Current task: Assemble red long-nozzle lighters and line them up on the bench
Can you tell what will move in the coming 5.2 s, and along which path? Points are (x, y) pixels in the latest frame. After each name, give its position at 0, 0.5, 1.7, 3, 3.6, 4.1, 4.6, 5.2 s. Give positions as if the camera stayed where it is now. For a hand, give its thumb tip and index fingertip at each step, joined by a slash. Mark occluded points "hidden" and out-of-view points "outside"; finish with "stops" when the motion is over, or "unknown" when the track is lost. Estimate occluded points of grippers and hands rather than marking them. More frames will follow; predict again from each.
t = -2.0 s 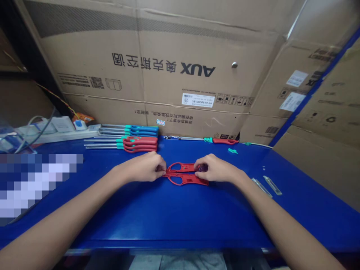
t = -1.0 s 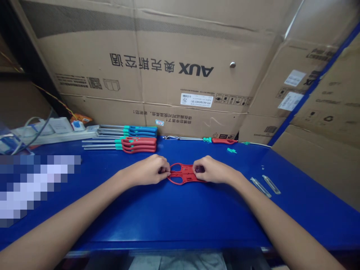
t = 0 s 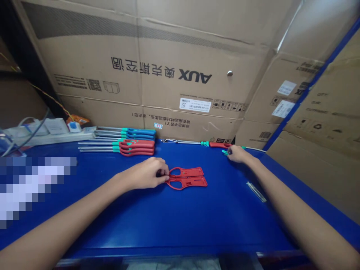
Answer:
green plastic trigger: (226, 153) (185, 159) (187, 166) (181, 179) (182, 182) stops
left hand: (168, 177)/(168, 179) (169, 173)/(171, 173) (173, 178)/(173, 179) (174, 176)/(174, 180) (173, 180)/(175, 183) stops
right hand: (228, 156)/(227, 156) (188, 163)/(186, 164) (191, 171)/(186, 170) (190, 181)/(186, 182) (192, 183)/(189, 186) stops

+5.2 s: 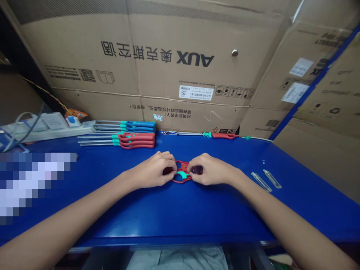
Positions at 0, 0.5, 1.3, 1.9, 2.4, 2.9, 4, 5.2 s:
metal nozzle tube with white wires: (184, 133) (184, 133) (184, 133) (184, 133) (185, 133) (181, 133) (176, 142) (176, 149)
left hand: (175, 172)/(175, 176) (174, 173)/(174, 176) (172, 172)/(173, 176) (172, 172)/(174, 175) (174, 169)/(174, 172) (174, 172)/(174, 174) (172, 141)/(173, 141) (173, 143)/(174, 149)
right hand: (195, 175)/(189, 178) (196, 175)/(190, 178) (196, 175)/(190, 177) (196, 170)/(191, 172) (196, 136)/(194, 135) (189, 137)/(188, 135) (190, 147)/(188, 147) (186, 158)/(183, 157)

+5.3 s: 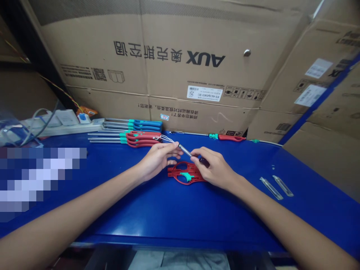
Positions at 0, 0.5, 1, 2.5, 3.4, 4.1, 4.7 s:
metal nozzle tube with white wires: (184, 149) (185, 150) (184, 148) (177, 149) (174, 159) stops
left hand: (182, 143)/(182, 150) (183, 146)/(184, 151) (182, 144)/(186, 146) (177, 151)/(177, 146) (178, 160)/(179, 161) (178, 161)/(176, 159) (178, 161)/(177, 158)
right hand: (193, 159)/(190, 158) (194, 159)/(190, 160) (193, 159)/(190, 157) (204, 154)/(200, 154) (204, 166)/(200, 162) (204, 162)/(202, 163) (203, 164)/(198, 164)

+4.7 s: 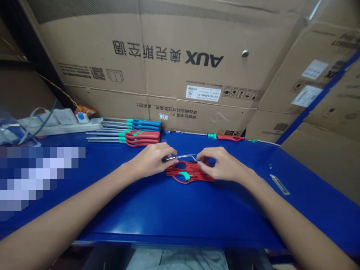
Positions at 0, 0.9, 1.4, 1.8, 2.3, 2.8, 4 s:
metal nozzle tube with white wires: (172, 158) (171, 165) (171, 168) (169, 171) (170, 172) (168, 172) (167, 173)
left hand: (177, 161)/(175, 158) (178, 169)/(175, 167) (178, 176)/(178, 170) (174, 176)/(177, 172) (186, 179)/(183, 173) (190, 178)/(184, 175) (187, 177)/(189, 176)
right hand: (201, 163)/(197, 163) (199, 168)/(197, 171) (201, 173)/(197, 176) (201, 174)/(197, 176) (202, 177)/(198, 180) (201, 178)/(198, 181) (199, 178)/(193, 177)

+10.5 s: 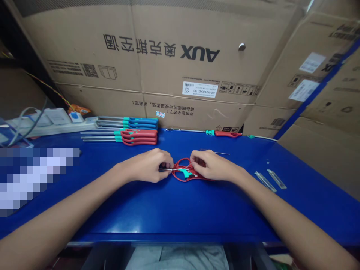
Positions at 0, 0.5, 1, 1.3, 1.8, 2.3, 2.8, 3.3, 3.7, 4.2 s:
left hand: (167, 171)/(172, 174) (167, 172)/(172, 175) (163, 172)/(170, 173) (164, 172)/(170, 173) (173, 175)/(179, 174) (173, 176)/(179, 175) (176, 179)/(178, 178) stops
right hand: (195, 165)/(194, 168) (191, 159)/(190, 160) (193, 165)/(188, 160) (193, 167)/(189, 161) (192, 176)/(187, 175) (193, 176)/(187, 175) (193, 178)/(188, 176) (190, 183)/(188, 176) stops

